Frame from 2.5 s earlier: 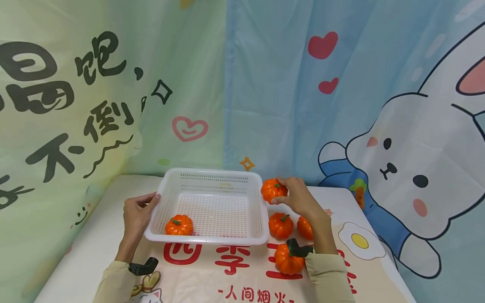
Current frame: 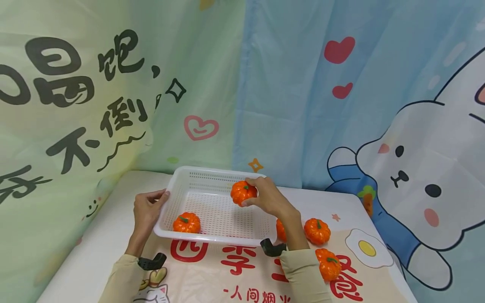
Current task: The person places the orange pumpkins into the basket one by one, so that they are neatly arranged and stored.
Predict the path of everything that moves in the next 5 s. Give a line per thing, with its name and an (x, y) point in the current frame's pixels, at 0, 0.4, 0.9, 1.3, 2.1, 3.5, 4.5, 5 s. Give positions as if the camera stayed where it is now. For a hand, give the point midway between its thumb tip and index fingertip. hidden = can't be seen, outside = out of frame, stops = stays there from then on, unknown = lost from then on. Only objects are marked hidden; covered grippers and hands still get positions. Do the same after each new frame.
small orange pumpkin: (243, 194) (238, 194) (231, 195) (223, 193) (215, 192) (200, 191) (196, 195) (196, 197)
right hand: (247, 192) (242, 193) (235, 195) (228, 195) (220, 195) (206, 188) (202, 191) (202, 194)

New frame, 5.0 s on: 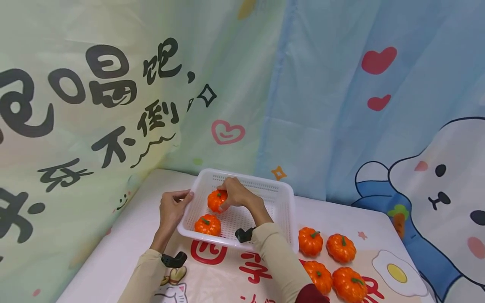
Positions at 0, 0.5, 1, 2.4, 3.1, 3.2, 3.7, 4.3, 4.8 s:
right hand: (224, 197) (223, 199) (224, 200) (233, 196) (248, 198) (251, 199) (271, 202) (294, 206) (309, 214)

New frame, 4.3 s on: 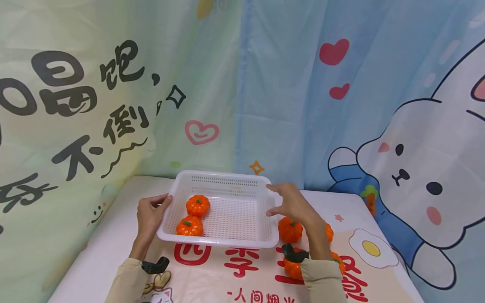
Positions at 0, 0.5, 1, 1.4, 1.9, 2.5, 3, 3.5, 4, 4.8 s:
small orange pumpkin: (290, 231) (290, 231) (290, 231) (290, 231) (290, 230) (290, 229) (291, 227) (292, 226) (295, 223) (293, 221)
right hand: (271, 197) (286, 204) (291, 213) (292, 220) (291, 223) (292, 224) (292, 223) (294, 222) stops

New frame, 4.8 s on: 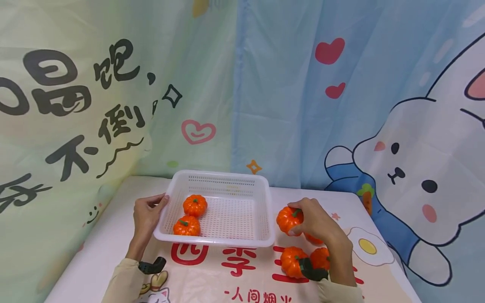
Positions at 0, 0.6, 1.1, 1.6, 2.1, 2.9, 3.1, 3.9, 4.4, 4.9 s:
small orange pumpkin: (289, 220) (284, 218) (274, 217) (268, 216) (257, 217) (244, 221) (240, 223) (228, 226) (225, 227) (221, 227)
right hand: (291, 218) (284, 216) (276, 214) (269, 213) (258, 215) (247, 219) (244, 221) (233, 223) (229, 223) (225, 224)

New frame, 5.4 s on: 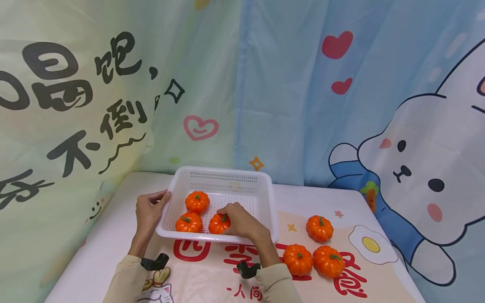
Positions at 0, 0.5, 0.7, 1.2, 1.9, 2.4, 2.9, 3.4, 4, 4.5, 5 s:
right hand: (225, 222) (224, 222) (225, 222) (227, 221) (245, 213) (264, 206) (286, 206) (302, 208) (319, 215) (324, 220) (324, 223)

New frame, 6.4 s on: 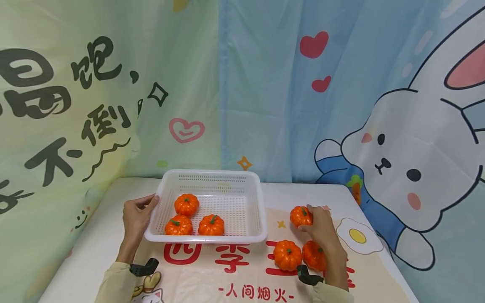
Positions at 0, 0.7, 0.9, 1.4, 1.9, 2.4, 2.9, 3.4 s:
small orange pumpkin: (302, 217) (299, 214) (298, 214) (295, 211) (288, 210) (284, 206) (279, 204) (272, 202)
right hand: (307, 214) (304, 212) (303, 211) (300, 208) (293, 208) (289, 204) (285, 202) (279, 199)

